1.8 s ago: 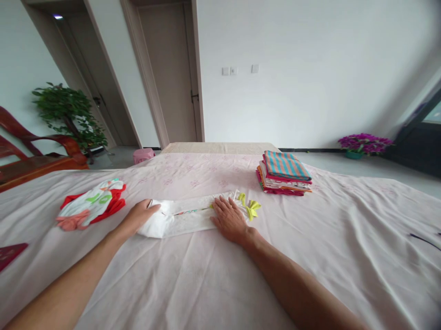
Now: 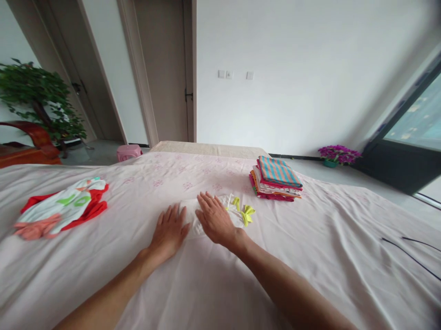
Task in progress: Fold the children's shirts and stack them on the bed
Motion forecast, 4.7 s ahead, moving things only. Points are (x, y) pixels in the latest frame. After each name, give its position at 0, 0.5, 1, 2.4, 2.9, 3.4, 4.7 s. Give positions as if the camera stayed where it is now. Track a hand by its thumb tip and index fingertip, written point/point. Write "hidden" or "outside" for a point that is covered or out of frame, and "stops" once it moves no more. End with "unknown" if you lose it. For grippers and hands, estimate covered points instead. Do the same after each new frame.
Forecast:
white shirt with yellow bows: (205, 216) (205, 217) (206, 217) (220, 218) (213, 212) (216, 219) (211, 217)
left hand: (187, 223)/(185, 208) (184, 220)/(179, 207) (186, 209)/(184, 213) (214, 206)/(216, 199) (225, 227)/(220, 209) (207, 241)/(211, 224) (196, 242)/(202, 246)
right hand: (198, 213)/(198, 198) (214, 212)/(215, 200) (209, 225)/(212, 208) (227, 213)/(220, 206) (223, 216)/(221, 203) (232, 222)/(231, 212) (218, 240)/(217, 240)

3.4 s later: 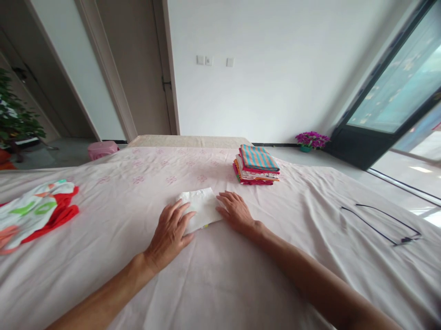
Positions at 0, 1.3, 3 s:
left hand: (193, 230)/(196, 212) (181, 232)/(188, 234) (196, 202)/(193, 200)
right hand: (216, 209)/(215, 199) (203, 227)/(203, 227) (217, 233)/(211, 212)

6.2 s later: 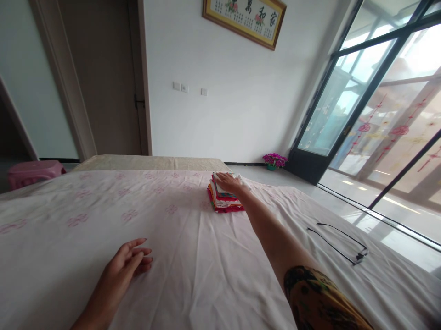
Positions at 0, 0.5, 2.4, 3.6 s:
left hand: (146, 249)/(143, 241) (146, 252)/(151, 248) outside (80, 293)/(87, 267)

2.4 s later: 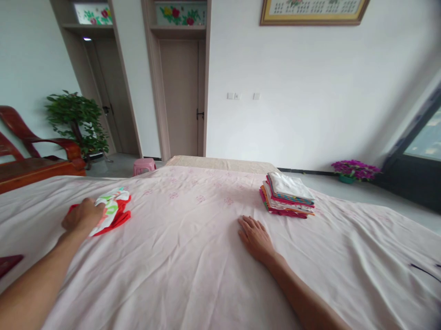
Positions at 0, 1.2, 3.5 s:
white Daisy Duck shirt with orange trim: (105, 208) (200, 236) (201, 213)
left hand: (108, 201)/(101, 206) (183, 237)/(184, 224) (166, 167)/(162, 173)
right hand: (241, 231)/(238, 220) (238, 245)/(235, 238) (262, 180)/(265, 181)

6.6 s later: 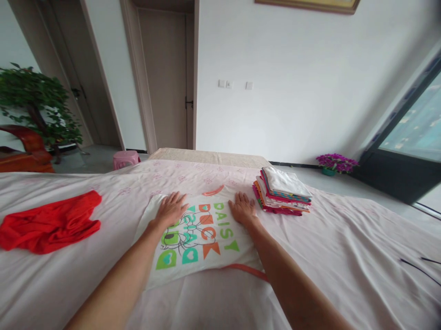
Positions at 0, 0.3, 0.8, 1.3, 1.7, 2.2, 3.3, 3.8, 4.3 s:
left hand: (187, 205)/(185, 196) (161, 200)/(158, 193) (190, 222)/(182, 209) (151, 241)/(148, 224) (140, 246)/(144, 237) (138, 299)/(150, 282) (137, 279)/(122, 293) (162, 279)/(168, 248) (157, 279)/(164, 250)
right hand: (231, 201)/(238, 194) (231, 202)/(238, 194) (207, 213)/(213, 200) (227, 230)/(232, 214) (237, 229)/(234, 219) (258, 272)/(255, 268) (258, 259)/(255, 268) (269, 305)/(247, 266) (276, 281)/(268, 283)

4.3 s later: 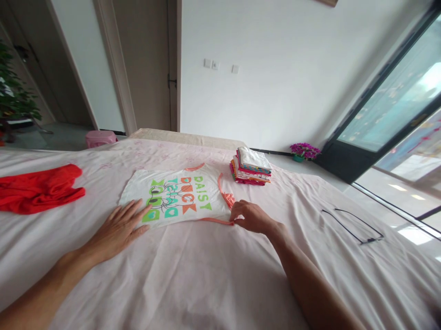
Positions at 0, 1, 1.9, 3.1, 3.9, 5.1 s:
white Daisy Duck shirt with orange trim: (176, 196) (175, 197) (174, 197) (173, 197) (175, 188) (176, 184)
right hand: (236, 221)/(230, 222) (223, 200)/(222, 201) (224, 214)/(216, 207) (221, 204)/(217, 205) (215, 185)/(214, 185) (184, 196)/(181, 185)

